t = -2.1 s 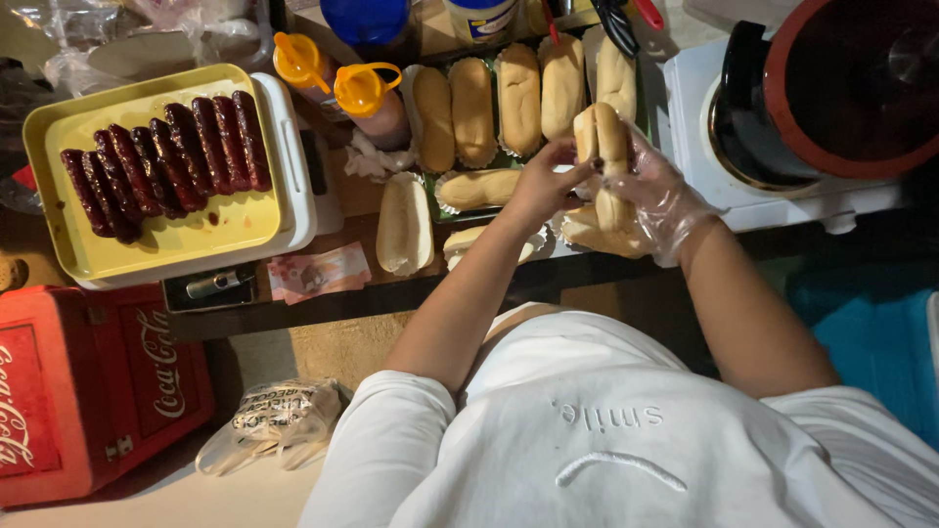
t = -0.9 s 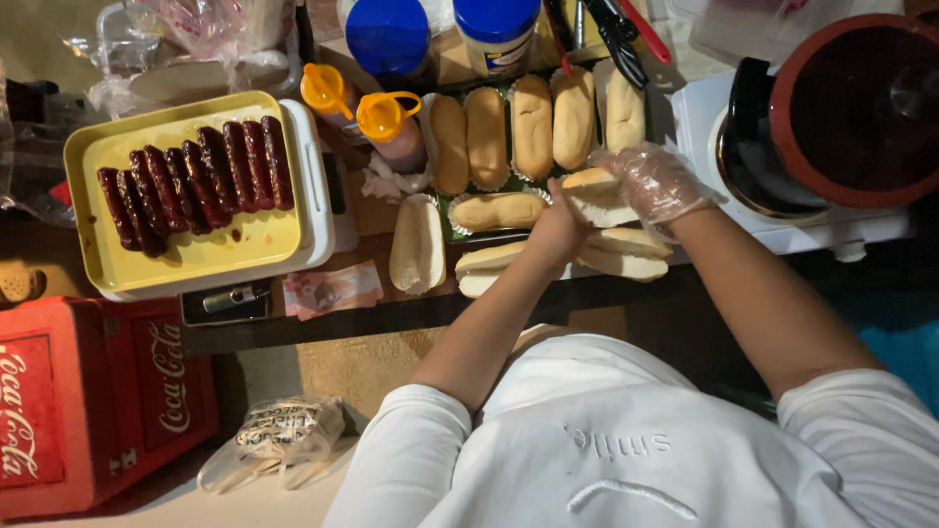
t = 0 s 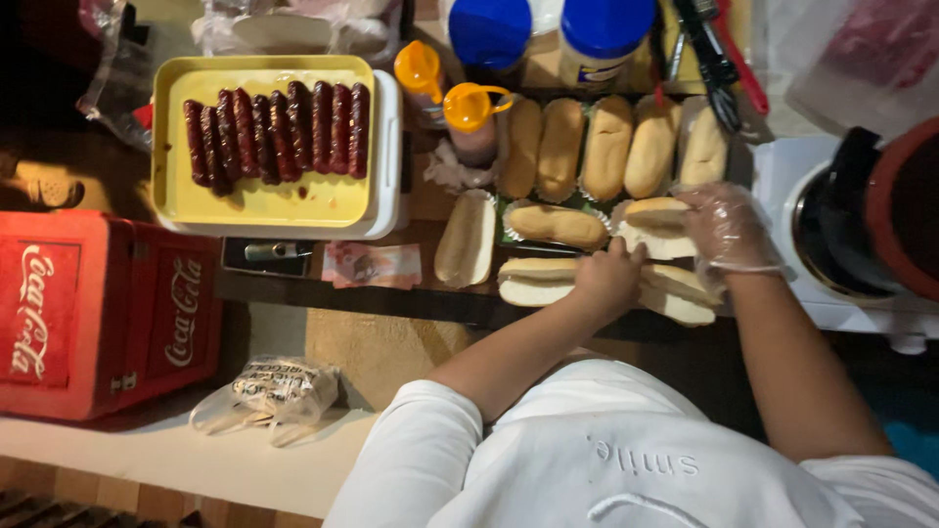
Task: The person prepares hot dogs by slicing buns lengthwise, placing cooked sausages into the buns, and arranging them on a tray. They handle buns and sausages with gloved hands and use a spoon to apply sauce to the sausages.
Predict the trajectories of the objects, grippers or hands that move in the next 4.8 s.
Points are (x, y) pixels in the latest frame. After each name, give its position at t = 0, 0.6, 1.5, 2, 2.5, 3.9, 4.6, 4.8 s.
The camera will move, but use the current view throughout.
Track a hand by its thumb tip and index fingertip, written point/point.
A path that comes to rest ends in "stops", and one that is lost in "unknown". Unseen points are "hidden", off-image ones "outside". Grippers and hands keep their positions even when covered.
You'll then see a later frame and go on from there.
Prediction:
split hot dog bun: (659, 227) (695, 225) stops
split hot dog bun: (521, 148) (521, 148) (535, 158) (565, 133) (558, 125) (574, 136) (563, 138) (564, 136)
left hand: (638, 288)/(645, 240) (486, 260)/(472, 210) (498, 225)/(494, 184) (541, 200)/(519, 177) (552, 187)/(524, 162) (576, 153)/(561, 126) (559, 164)/(544, 124) (557, 162)/(542, 122)
right hand: (688, 212)/(676, 192) (532, 157)/(541, 129) (537, 139)/(559, 90) (551, 124)/(587, 73) (554, 107)/(566, 88) (569, 130)/(567, 117) (557, 130)/(564, 89) (563, 126)/(573, 86)

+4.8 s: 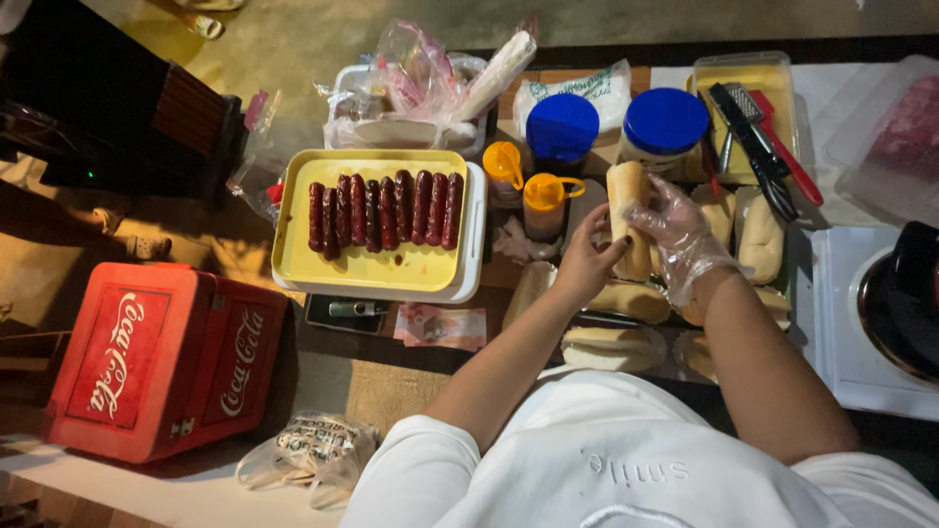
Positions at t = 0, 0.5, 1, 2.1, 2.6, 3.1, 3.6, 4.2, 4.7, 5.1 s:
split hot dog bun: (631, 219) (634, 220) (648, 255) (586, 205) (588, 201) (591, 211) (594, 222) (595, 219) stops
left hand: (627, 242)/(610, 206) (621, 239)/(610, 207) (644, 271)/(630, 243) (586, 247)/(584, 250) (594, 243)/(592, 233) (590, 251)/(585, 254) (587, 260)/(584, 261) (591, 235)/(586, 229) (591, 259)/(588, 251) (590, 254)/(589, 230)
right hand: (631, 210)/(638, 176) (647, 193)/(641, 178) (651, 252)/(670, 218) (603, 209)/(608, 172) (609, 206)/(614, 169) (610, 209)/(614, 171) (615, 216)/(616, 187) (589, 195)/(599, 176) (613, 224)/(630, 208) (596, 223)/(611, 215)

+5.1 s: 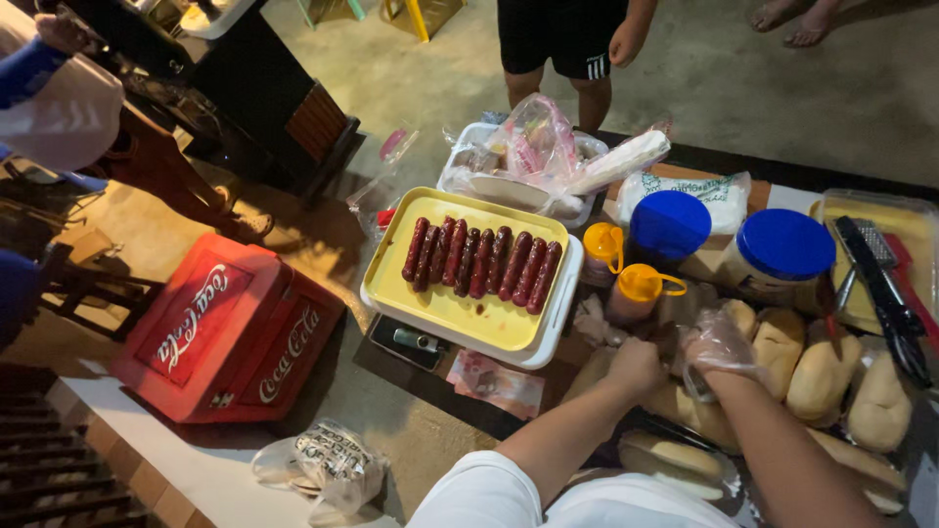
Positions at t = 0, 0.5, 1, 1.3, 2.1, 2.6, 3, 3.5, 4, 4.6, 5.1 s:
split hot dog bun: (685, 318) (689, 320) (710, 319) (716, 319) (712, 325) (710, 330) (703, 319) stops
split hot dog bun: (735, 323) (735, 323) (735, 323) (735, 323) (735, 323) (735, 323) (755, 334) (748, 336) (736, 347) (761, 354) (752, 336)
left hand: (670, 358)/(674, 332) (666, 365)/(672, 320) (671, 363)/(668, 354) (673, 363)/(667, 345) (660, 368)/(654, 363) (661, 381)/(658, 360) (666, 387)/(665, 377) (673, 386)/(663, 384) (673, 387)/(664, 384) (673, 389)/(661, 381) (726, 367)/(717, 329)
right hand: (681, 326)/(699, 321) (702, 322)/(711, 296) (711, 304)/(716, 291) (706, 304)/(707, 286) (712, 342)/(715, 323) (730, 350)/(743, 327) (710, 359)/(756, 306) (707, 366)/(756, 316) (714, 354)/(752, 316) (750, 352)/(760, 332) (753, 338)/(759, 317)

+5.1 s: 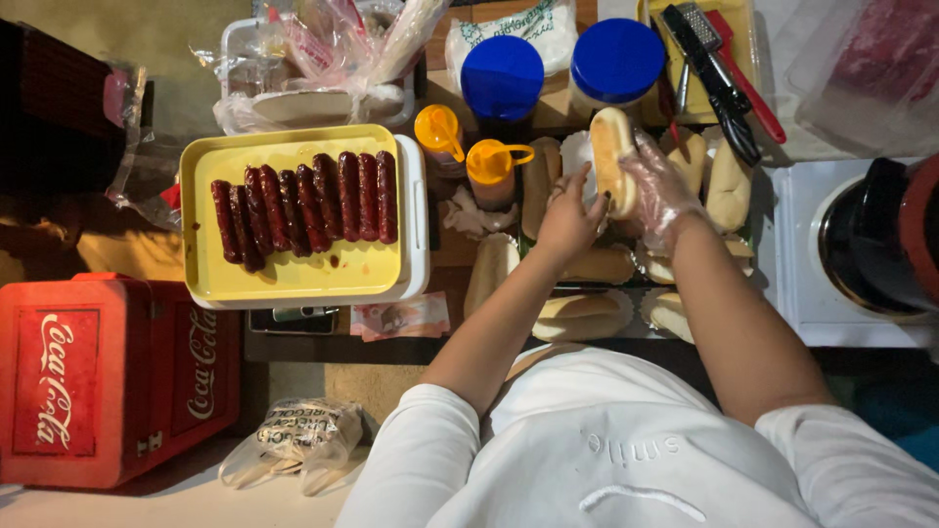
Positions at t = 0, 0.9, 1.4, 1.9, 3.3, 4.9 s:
split hot dog bun: (615, 163) (607, 175) (588, 187) stops
split hot dog bun: (653, 150) (653, 150) (653, 150) (653, 150) (633, 163) (641, 194)
left hand: (606, 198)/(589, 163) (584, 192)/(565, 153) (566, 211)/(568, 178) (561, 218)/(561, 181) (584, 235)/(584, 200) (609, 195)/(621, 189)
right hand: (621, 159)/(623, 135) (616, 172)/(628, 151) (601, 188)/(609, 162) (603, 184)/(610, 160) (605, 191)/(637, 166) (685, 203)/(666, 178)

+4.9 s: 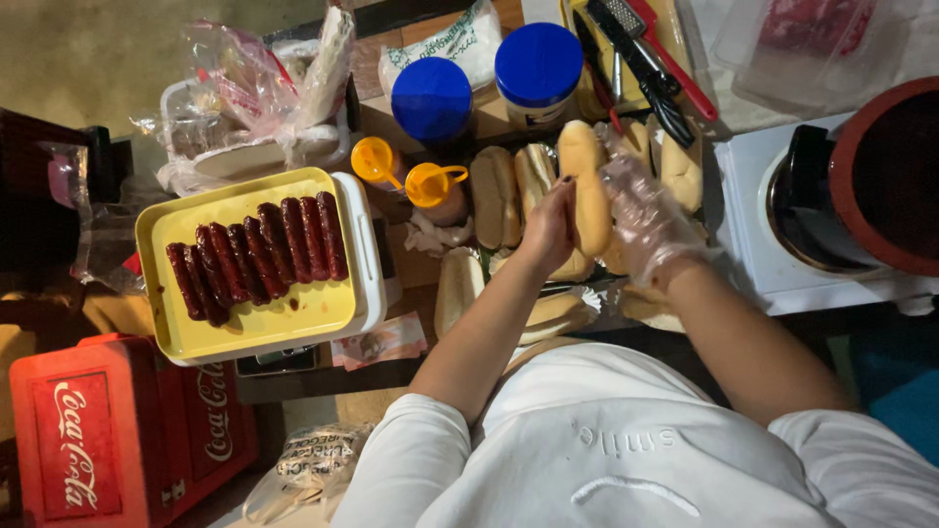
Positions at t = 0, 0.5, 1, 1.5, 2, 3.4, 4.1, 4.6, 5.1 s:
left hand: (575, 185)/(588, 176) (567, 180)/(584, 180) (574, 183)/(588, 181) (596, 215)/(600, 194) (603, 221)/(599, 190) (584, 182)/(575, 158) (578, 194)/(571, 166) (585, 185)/(579, 161) (576, 173)/(572, 126)
right hand: (651, 181)/(630, 159) (593, 209)/(594, 158) (589, 231)/(588, 159) (594, 211)/(594, 156) (595, 193)/(595, 147) (602, 166)/(592, 157) (592, 194)/(581, 168) (598, 186)/(594, 167) (600, 175)/(600, 156)

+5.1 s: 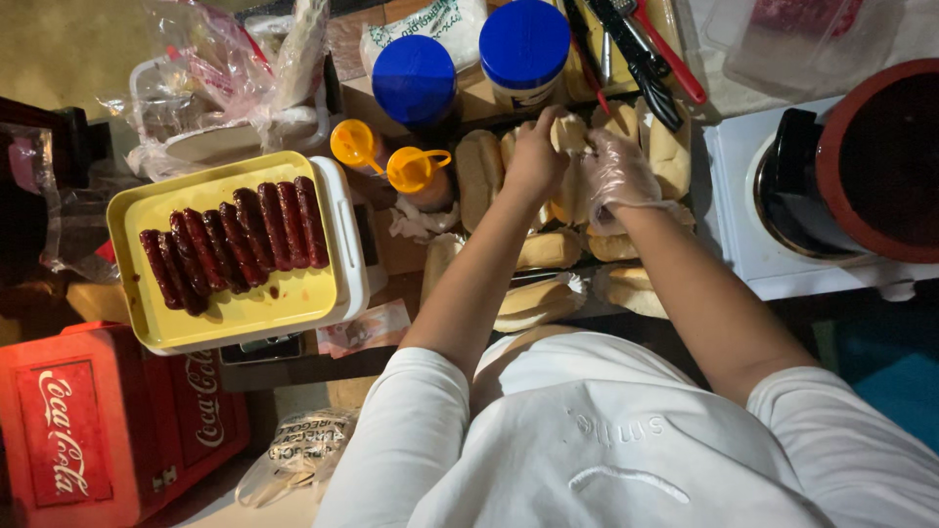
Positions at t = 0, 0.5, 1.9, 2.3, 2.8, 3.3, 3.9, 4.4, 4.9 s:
split hot dog bun: (618, 126) hidden (615, 151) (618, 155) (630, 177) (595, 167) (618, 179) (610, 168) (614, 169)
left hand: (564, 156)/(560, 108) (564, 167)/(558, 143) (573, 167)/(569, 144) (569, 190)/(586, 149) (571, 184)/(577, 153) (596, 155)/(584, 142) (600, 175)/(581, 131) (603, 147)/(596, 128) (596, 165)/(595, 135)
right hand: (588, 158)/(588, 139) (589, 158)/(585, 141) (599, 165)/(645, 113) (600, 171)/(642, 116) (619, 186)/(644, 146) (619, 172)/(630, 150) (636, 189)/(645, 159) (622, 162)/(624, 139) (643, 182)/(666, 153)

